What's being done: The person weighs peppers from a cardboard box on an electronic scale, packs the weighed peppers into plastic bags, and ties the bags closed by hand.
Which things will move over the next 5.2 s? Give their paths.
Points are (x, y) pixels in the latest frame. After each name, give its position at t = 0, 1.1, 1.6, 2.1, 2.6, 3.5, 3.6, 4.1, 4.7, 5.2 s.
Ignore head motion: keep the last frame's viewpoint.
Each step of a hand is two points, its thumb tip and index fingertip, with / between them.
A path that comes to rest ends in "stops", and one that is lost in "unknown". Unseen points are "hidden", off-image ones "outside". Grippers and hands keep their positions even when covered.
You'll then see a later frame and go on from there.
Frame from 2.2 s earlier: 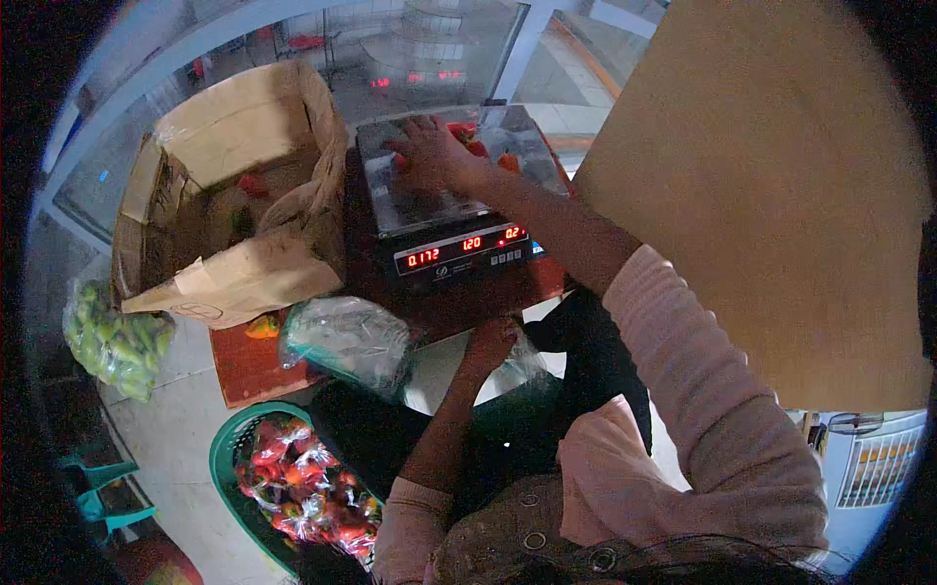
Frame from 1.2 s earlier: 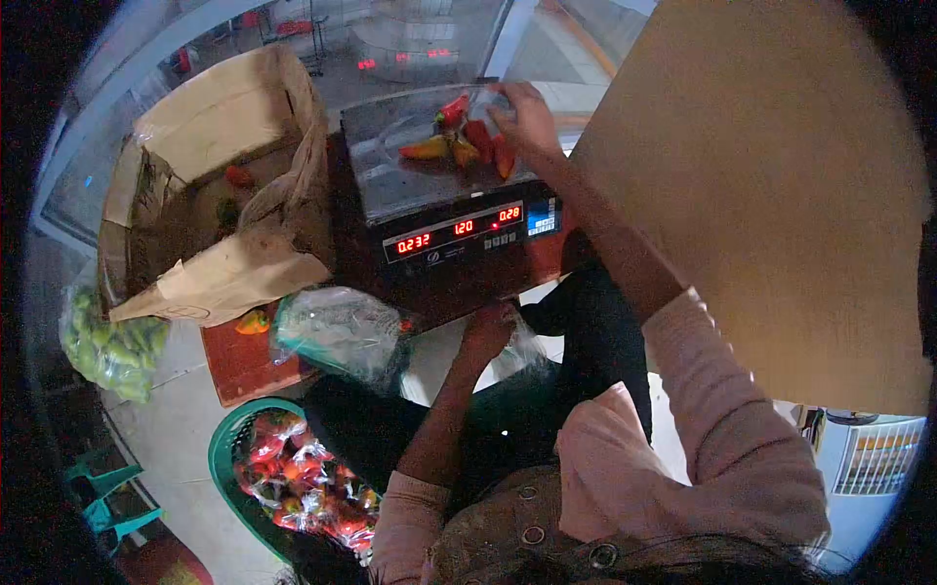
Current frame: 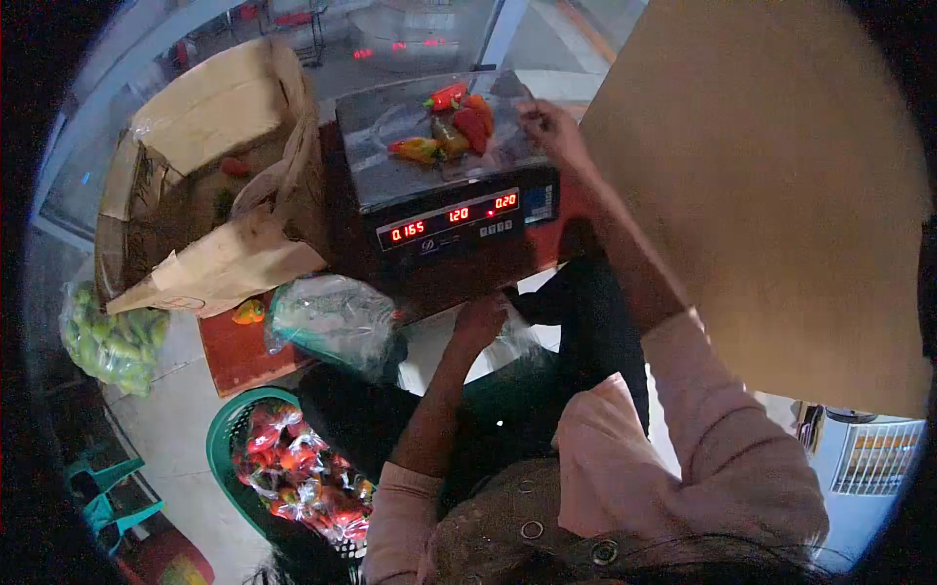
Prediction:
cardboard box: (214, 181) (214, 181) (214, 181) (214, 181) (202, 198) (189, 213) (188, 211) (199, 231) (206, 242) (204, 244)
clear plastic bag: (515, 336) (468, 347) (467, 341) (460, 351) (452, 322) (321, 347) (318, 340) (322, 375) stops
round red pepper: (234, 167) (234, 167) (234, 167) (234, 167) (234, 167) (234, 167) (234, 167) (234, 167) (232, 257) (239, 260)
left hand: (505, 313)/(504, 300) (462, 353)/(448, 344) (456, 346)/(440, 332) (253, 293)/(228, 269) (288, 250)/(262, 238) (166, 336)/(158, 318) (170, 294)/(167, 285) (224, 302)/(220, 297) (207, 261)/(205, 253) (240, 267)/(240, 255)
right hand: (520, 121)/(520, 104) (477, 356)/(471, 337) (484, 358)/(473, 335) (485, 350)/(478, 337) (472, 316)/(469, 295) (319, 312)/(302, 276) (319, 300)/(304, 270) (341, 345)/(314, 334) stops

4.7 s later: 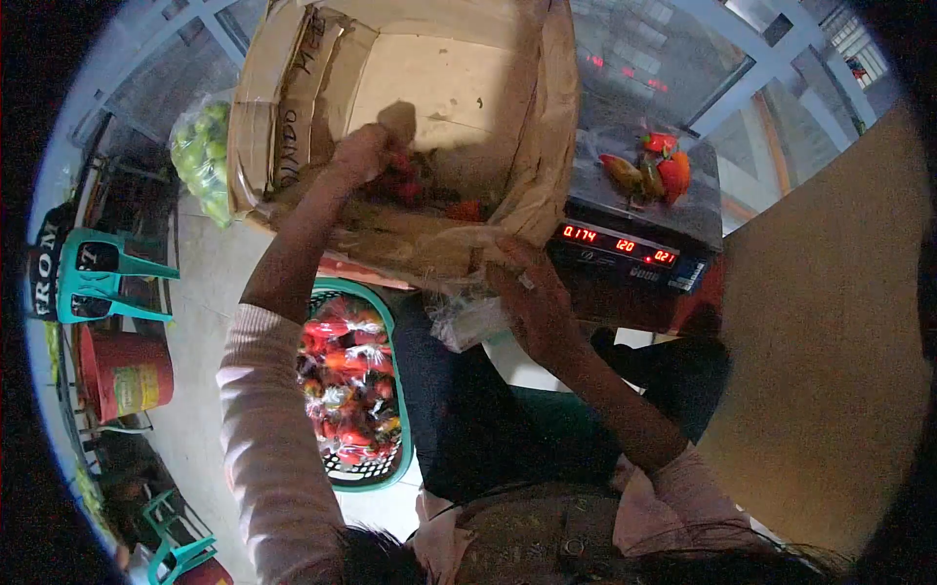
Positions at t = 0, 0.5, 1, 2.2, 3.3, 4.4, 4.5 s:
cardboard box: (407, 132) (407, 131) (439, 87) (454, 87) stops
clear plastic bag: (468, 310) (465, 309) (503, 169) (588, 424) (526, 413) (522, 410) (514, 405)
yellow pepper with red tip: (621, 173) (621, 173) (621, 173) (621, 173) (621, 173) (612, 159) (620, 153)
round red pepper: (400, 161) (405, 168) (385, 68) (583, 364) (631, 131) hidden hidden
left hand: (385, 149)/(385, 142) (416, 173)/(417, 163) (374, 44)/(411, 54) (595, 412)/(584, 371) (505, 399)/(500, 386) (504, 394)/(494, 383) (495, 390)/(485, 379)
right hand: (505, 295)/(490, 271) (501, 292)/(488, 266) (539, 181)/(532, 152) (599, 365)/(576, 348) (627, 142)/(635, 127) (617, 164)/(630, 155) (620, 154)/(636, 154)

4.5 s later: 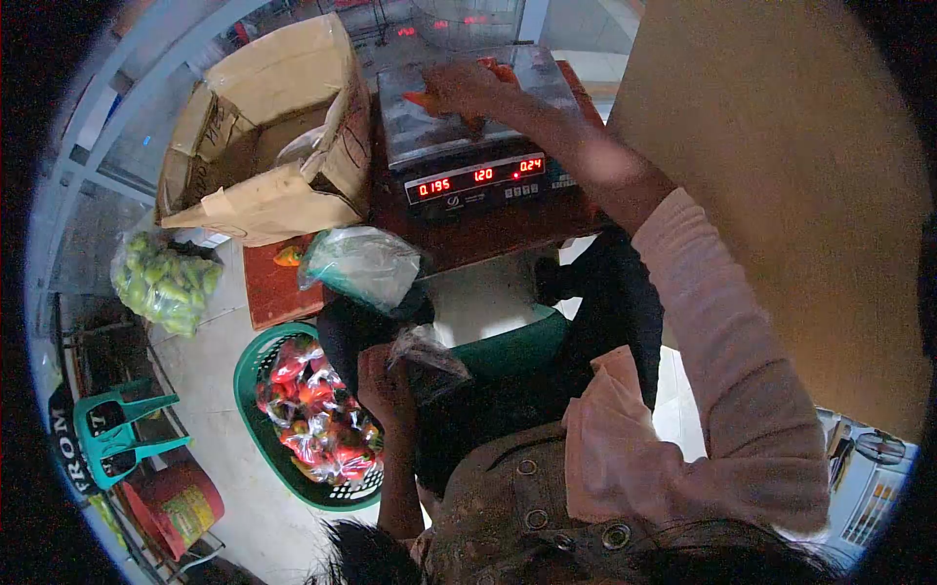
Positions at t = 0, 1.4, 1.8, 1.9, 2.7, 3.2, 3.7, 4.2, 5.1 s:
clear plastic bag: (429, 363) (430, 360) (431, 361) (430, 360) (463, 370) (477, 340) (484, 319) stops
yellow pepper with red tip: (422, 101) (427, 117) (435, 125) (421, 126) (444, 314) (447, 285) (422, 112) (439, 116) (439, 116)
orange pepper: (504, 72) (504, 72) (504, 72) (504, 72) (504, 72) (504, 72) (504, 72) (516, 63) (544, 44)
left hand: (402, 355)/(394, 350) (401, 354)/(395, 350) (401, 354)/(394, 351) (402, 353)/(396, 349) (429, 347)/(428, 339) (458, 311)/(441, 289) (465, 288)/(456, 277) stops
right hand: (417, 102)/(438, 92) (430, 120)/(438, 107) (422, 102)/(426, 84) (419, 122)/(423, 101) (442, 338)/(439, 309) (440, 305)/(446, 272) (426, 109)/(434, 95) (456, 89)/(463, 75) (543, 46)/(545, 20)

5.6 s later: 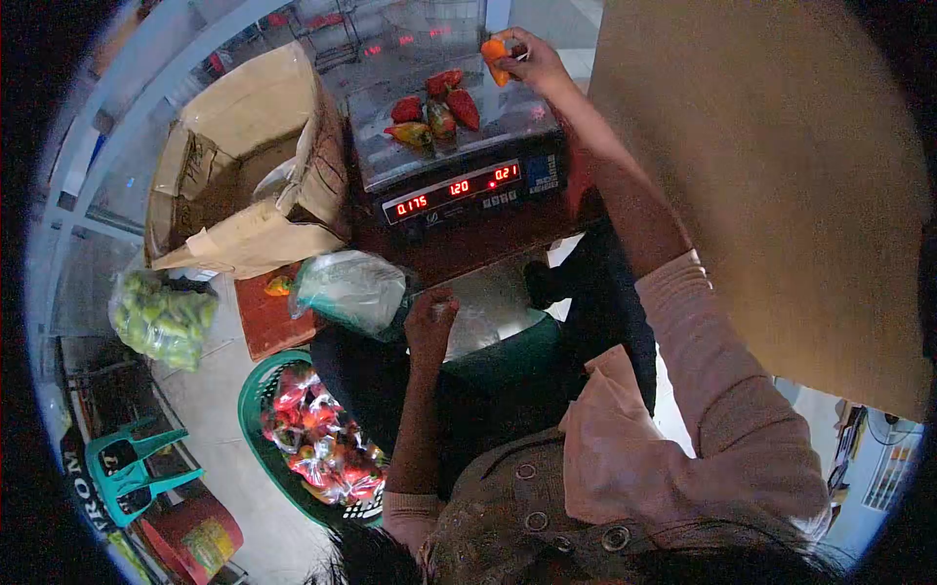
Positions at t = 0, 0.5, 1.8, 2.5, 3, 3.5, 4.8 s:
clear plastic bag: (471, 331) (473, 339) (472, 333) (494, 302) (510, 168) (505, 318) (498, 340)
orange pepper: (496, 60) (433, 277) (431, 293) (449, 254) (449, 130) (460, 129) (460, 129)
green-orange pepper: (441, 120) (441, 120) (497, 136) (562, 232) (564, 235) (554, 247) (250, 157)
left hand: (456, 305)/(447, 294) (422, 296)/(441, 284) (432, 292)/(439, 287) (462, 263)/(468, 261) (473, 138)/(455, 142) (487, 292)/(484, 276) (486, 326)/(486, 324)
right hand: (495, 62)/(493, 36) (436, 301)/(419, 279) (501, 144)/(508, 133) (598, 226)/(572, 225) (586, 228)/(568, 227) (583, 235)/(562, 235) (253, 169)/(251, 150)

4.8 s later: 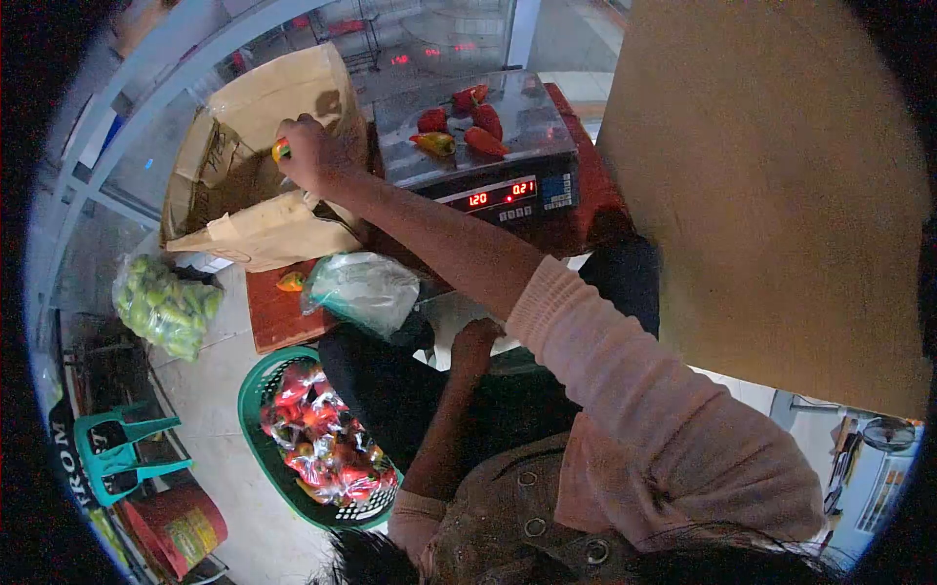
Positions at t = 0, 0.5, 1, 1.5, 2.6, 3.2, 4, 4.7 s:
clear plastic bag: (507, 348) (528, 326) (523, 326) (486, 309) (363, 395) (349, 397) (398, 346) (465, 330)
orange pepper: (485, 142) (485, 142) (488, 146) (503, 238) (375, 381) hidden hidden hidden
pointed red pepper: (488, 120) (494, 129) (501, 139) (514, 221) (371, 348) (390, 343) (416, 335) hidden
left hand: (496, 334)/(496, 333) (494, 322)/(493, 316) (493, 324)/(500, 310) (459, 311)/(449, 311) (346, 388)/(336, 385) (321, 372)/(329, 370) (363, 337)/(372, 339) (437, 335)/(439, 321)
right hand: (284, 161)/(283, 142) (469, 120)/(471, 100) (477, 128)/(481, 117) (530, 214)/(510, 213) (376, 399)/(370, 374) (372, 425)/(345, 399) (435, 377)/(408, 351) (472, 98)/(466, 76)

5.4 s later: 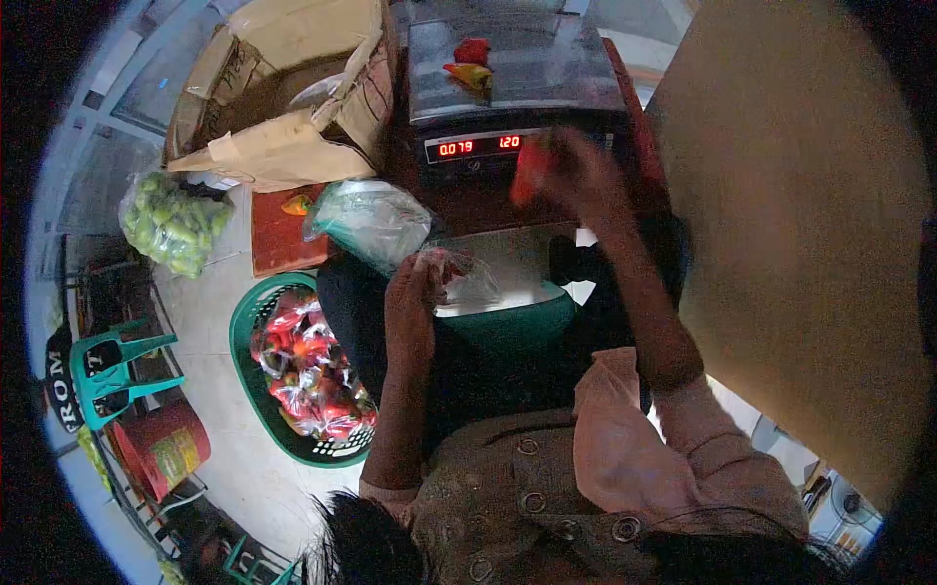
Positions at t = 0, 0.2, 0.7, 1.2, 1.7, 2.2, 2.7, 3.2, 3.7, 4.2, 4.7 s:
clear plastic bag: (461, 278) (468, 287) (472, 279) (459, 272) (450, 277) (471, 314) (470, 300) (435, 259) (411, 263) (391, 250) (341, 214)
yellow pepper with red tip: (470, 78) (470, 78) (470, 78) (465, 75) (471, 198) (459, 223) (448, 247) (438, 271) (415, 279) (396, 256) (374, 229)
blocky red pepper: (530, 170) (495, 270) hidden hidden hidden hidden hidden hidden hidden hidden hidden
round red pepper: (471, 53) (471, 53) (471, 53) (471, 53) (471, 53) (471, 53) (471, 53) (471, 53) (465, 55) (403, 220) (331, 147)
left hand: (431, 262)/(443, 260) (435, 268)/(451, 267) (466, 290)/(472, 285) (417, 274)/(433, 284) (409, 287)/(418, 288) (479, 314)/(480, 311) (460, 298)/(473, 302) (400, 258)/(411, 257) (364, 260)/(379, 257) (342, 197)/(370, 189) (237, 162)/(270, 161)
right hand: (531, 176)/(542, 138) (502, 295)/(509, 257) (463, 306)/(457, 279) (468, 86)/(460, 69) (488, 217)/(477, 185) (474, 329)/(461, 312) (475, 313)/(475, 304) (474, 83)/(473, 66) (461, 67)/(461, 44) (406, 258)/(378, 207) (339, 172)/(334, 133)

